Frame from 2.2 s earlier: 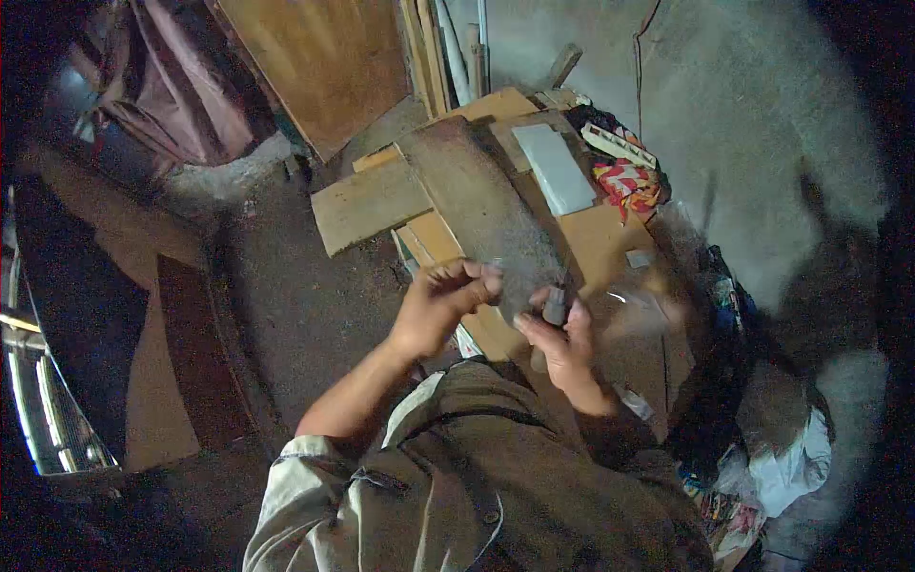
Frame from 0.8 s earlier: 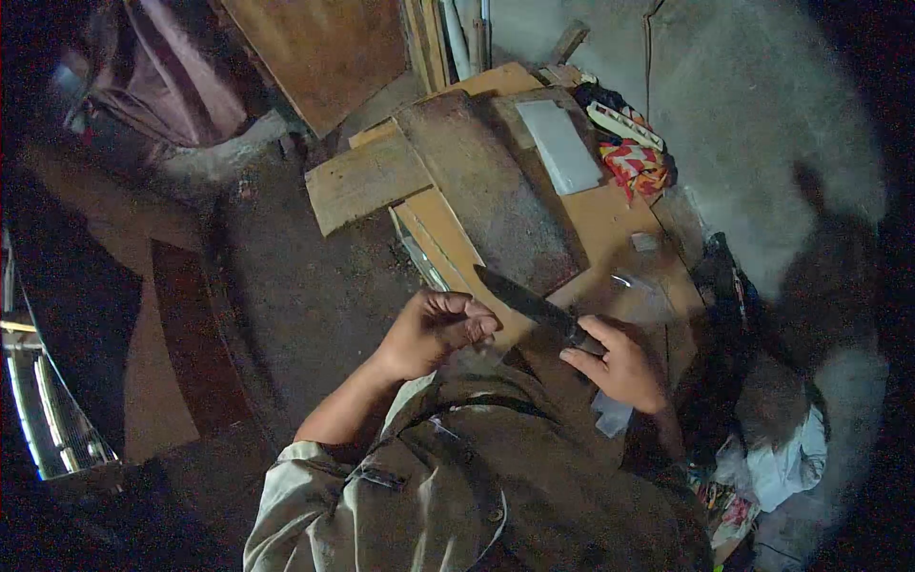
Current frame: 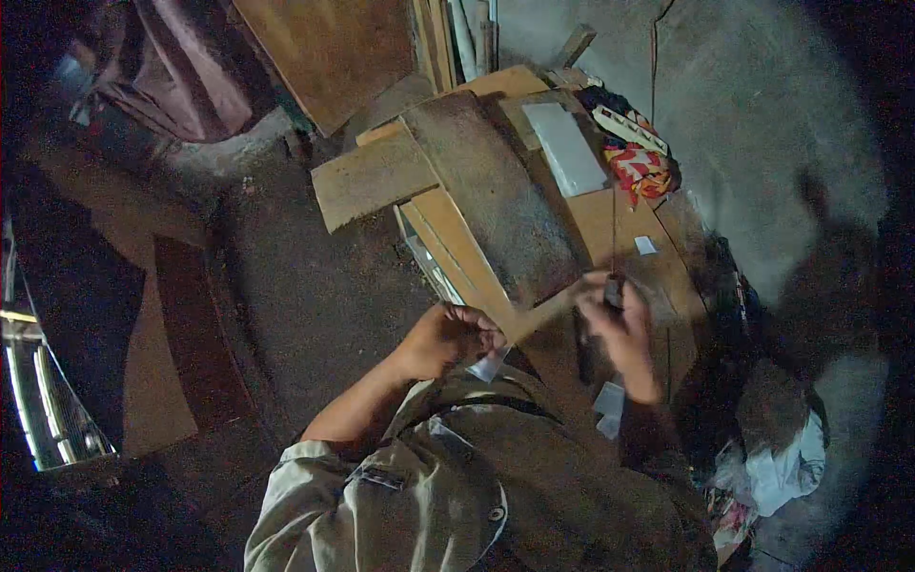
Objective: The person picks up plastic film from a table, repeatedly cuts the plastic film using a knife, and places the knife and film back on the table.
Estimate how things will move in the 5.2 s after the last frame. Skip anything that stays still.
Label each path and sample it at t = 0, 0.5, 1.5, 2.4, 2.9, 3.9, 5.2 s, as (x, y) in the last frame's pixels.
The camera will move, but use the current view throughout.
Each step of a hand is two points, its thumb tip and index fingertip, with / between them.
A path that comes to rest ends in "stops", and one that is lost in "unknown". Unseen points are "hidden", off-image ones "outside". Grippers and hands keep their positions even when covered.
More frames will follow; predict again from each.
dark-bladed knife: (613, 272) (565, 240) (692, 306) (641, 245) (640, 248) (639, 257) (601, 239)
clear plastic film piece: (489, 365) (524, 253) (514, 229) stops
clear plastic film piece: (643, 279) (643, 279) (643, 279) (643, 279) (638, 280) (634, 290) (489, 283)
left hand: (487, 342)/(489, 334) (484, 313)/(481, 294) (486, 311)/(487, 297) (488, 314)/(484, 302) (494, 316)/(493, 305) (546, 314)/(543, 292) (443, 285)/(455, 262)
right hand: (585, 304)/(591, 282) (535, 260)/(546, 249) (663, 321)/(671, 322) (635, 274)/(646, 263) (631, 280)/(643, 271) (610, 311)/(615, 300) (531, 305)/(540, 299)

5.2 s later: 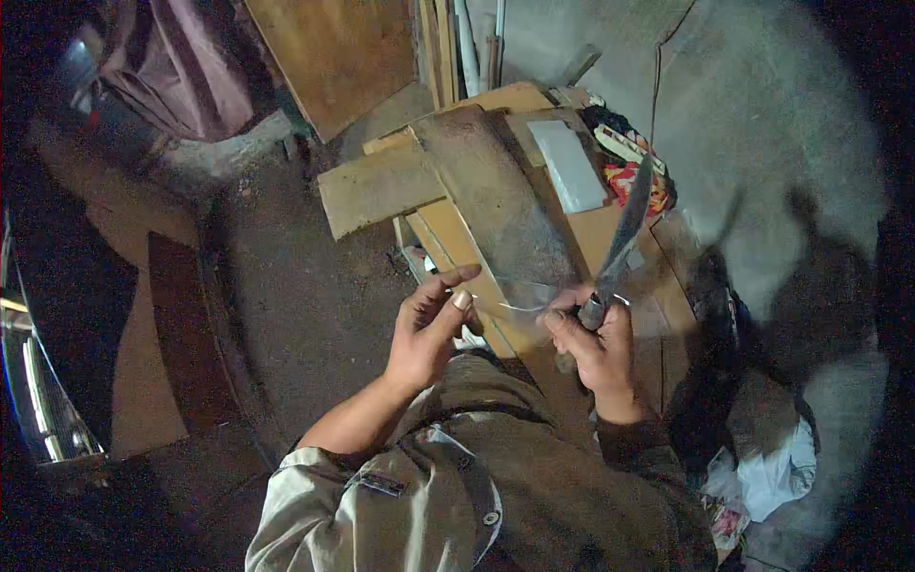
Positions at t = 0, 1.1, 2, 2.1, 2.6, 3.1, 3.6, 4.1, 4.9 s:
dark-bladed knife: (615, 257) (451, 205) (308, 210) (285, 217) (299, 202) (294, 204) (304, 217) (304, 270) (329, 290)
clear plastic film piece: (523, 297) (324, 285) (255, 294) (242, 290) (224, 277) (220, 286) (234, 295) (218, 275) (208, 274)
left hand: (467, 298)/(475, 275) (309, 286)/(323, 292) (281, 307)/(291, 309) (271, 298)/(281, 300) (242, 291)/(247, 288) (236, 299)/(243, 300) (261, 306)/(275, 306) (245, 279)/(254, 288) (236, 278)/(248, 277)
right hand: (548, 318)/(556, 312) (391, 288)/(410, 267) (293, 297)/(304, 259) (276, 300)/(287, 262) (273, 279)/(294, 249) (270, 287)/(285, 246) (287, 293)/(293, 248) (315, 302)/(316, 288) (345, 324)/(362, 303)

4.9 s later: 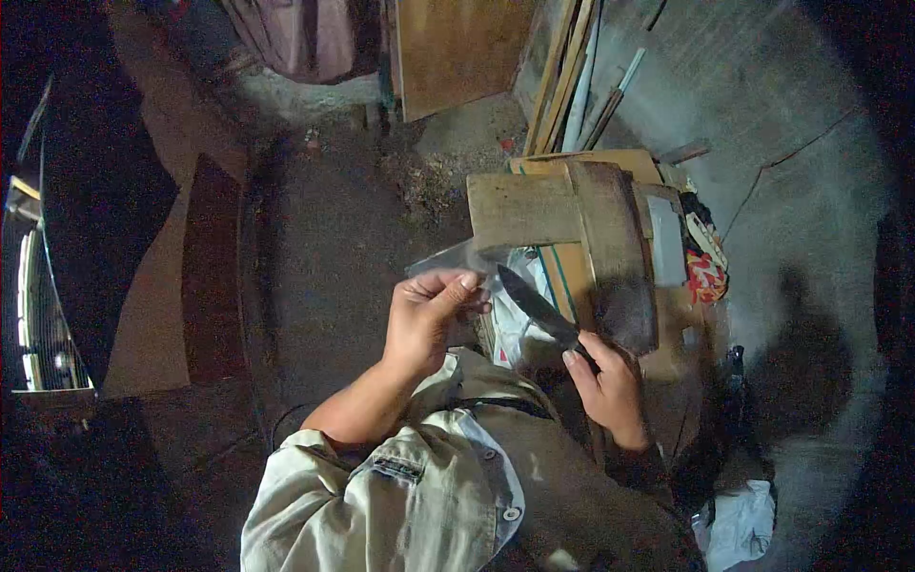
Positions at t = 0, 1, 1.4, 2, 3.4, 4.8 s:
dark-bladed knife: (549, 317) (603, 261) (544, 290) (612, 284) (639, 370) (669, 303)
clear plastic film piece: (457, 267) (519, 331) (506, 328) (588, 340) (676, 393) (659, 320)
left hand: (469, 279)/(478, 281) (499, 337)/(500, 342) (493, 322)/(492, 327) (550, 320)/(553, 330) (634, 395)/(631, 398) (605, 365)/(598, 357)
right hand: (571, 355)/(577, 337) (593, 313)/(588, 295) (520, 350)/(524, 329) (574, 331)/(577, 328) (658, 395)/(664, 380) (651, 317)/(655, 318)

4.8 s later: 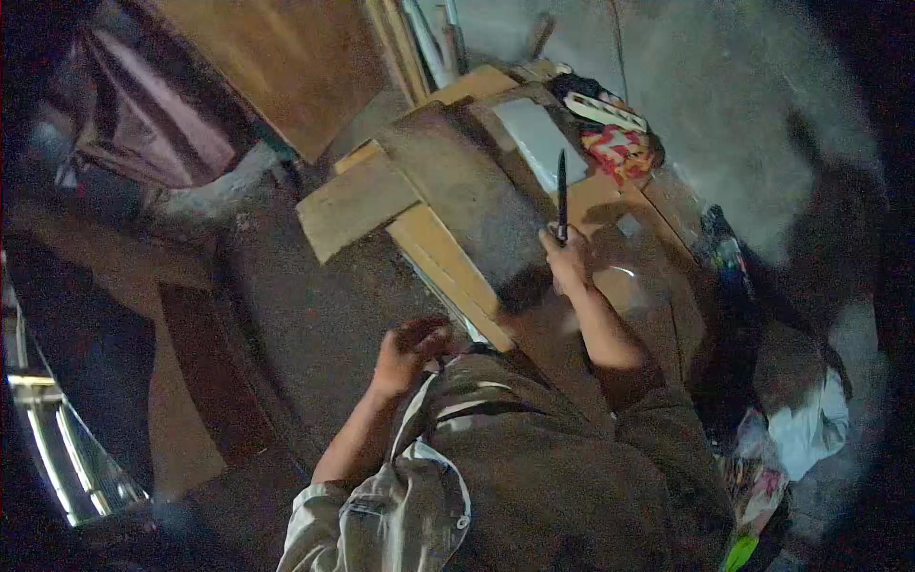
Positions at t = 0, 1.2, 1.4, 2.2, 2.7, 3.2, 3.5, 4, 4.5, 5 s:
dark-bladed knife: (562, 207) (646, 244) (644, 243) (643, 235) (502, 260) (532, 243) (531, 230) (493, 215) (421, 214) (396, 236)
clear plastic film piece: (526, 240) (504, 237) (504, 237) (504, 237) (504, 237) (504, 237) (504, 237) (504, 237) hidden hidden
clear plastic film piece: (623, 279) (623, 279) (632, 267) (627, 268) (498, 313) (475, 316) (450, 317) (400, 322) (361, 330) (355, 326)
left hand: (441, 331)/(444, 322) (446, 325)/(450, 317) (447, 323)/(451, 315) (459, 325)/(463, 313) (496, 325)/(501, 307) (432, 316)/(456, 316) (413, 320)/(439, 320) (353, 327)/(374, 327) (343, 357)/(345, 341) (351, 350)/(348, 338)
right hand: (545, 235)/(554, 233) (628, 260)/(634, 268) (626, 262)/(632, 271) (617, 260)/(625, 264) (502, 311)/(506, 305) (494, 302)/(499, 281) (477, 308)/(487, 294) (441, 303)/(452, 287) (386, 298)/(397, 283) (375, 335)/(376, 309)

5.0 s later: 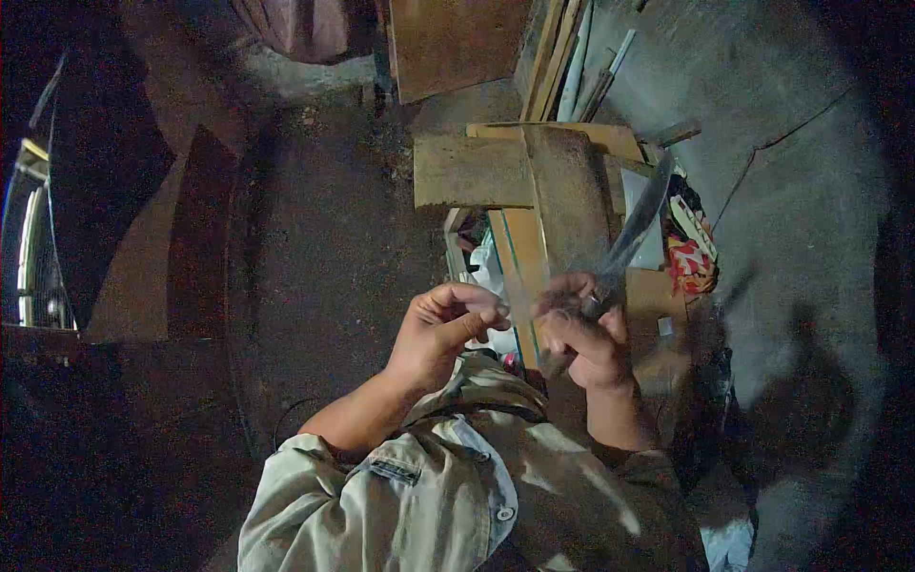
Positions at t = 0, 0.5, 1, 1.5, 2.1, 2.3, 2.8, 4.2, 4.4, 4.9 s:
dark-bladed knife: (625, 250) (620, 252) (574, 272) (617, 266) (612, 272) (612, 273) (605, 272) (568, 331) (569, 330) (569, 309)
clear plastic film piece: (525, 297) (527, 303) (511, 305) (527, 309) (525, 307) (526, 306) (528, 309) (493, 254) (491, 254) (524, 320)
left hand: (487, 314)/(489, 301) (503, 313)/(504, 306) (502, 292)/(503, 292) (498, 304)/(503, 305) (491, 300)/(498, 293) (489, 297)/(497, 290) (499, 306)/(508, 304) (488, 265)/(495, 274) (488, 268)/(495, 275) (522, 307)/(524, 309)
right hand: (552, 317)/(551, 293) (540, 315)/(546, 297) (523, 339)/(534, 319) (554, 318)/(564, 299) (556, 308)/(561, 305) (558, 309)/(562, 306) (557, 306)/(558, 304) (584, 361)/(597, 355) (584, 360)/(596, 355) (578, 340)/(583, 336)

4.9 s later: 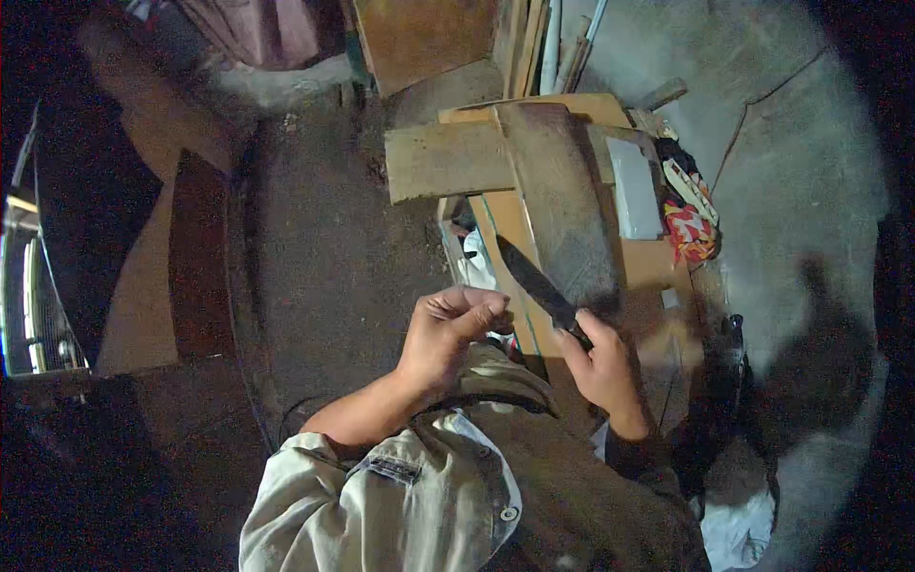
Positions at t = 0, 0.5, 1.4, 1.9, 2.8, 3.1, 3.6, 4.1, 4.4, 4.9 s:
dark-bladed knife: (550, 299) (588, 279) (582, 297) (581, 300) (577, 332) (561, 322) (540, 324) (603, 317) (604, 302) (629, 253)
clear plastic film piece: (497, 317) (502, 333) (536, 317) (542, 298) (480, 318) (511, 352) (510, 375) (533, 374) (573, 303) (592, 268)
left hand: (493, 304)/(497, 305) (493, 319)/(496, 323) (521, 312)/(523, 314) (527, 295)/(529, 305) (479, 272)/(488, 285) (516, 324)/(520, 326) (527, 360)/(528, 360) (535, 355)/(538, 353) (533, 339)/(534, 331) (524, 325)/(522, 310)
right hand: (562, 332)/(568, 326) (594, 307)/(606, 300) (548, 323)/(549, 315) (552, 313)/(551, 310) (592, 366)/(612, 364) (576, 357)/(594, 351) (569, 353)/(588, 339) (580, 336)/(578, 323) (575, 312)/(578, 308) (607, 268)/(612, 271)

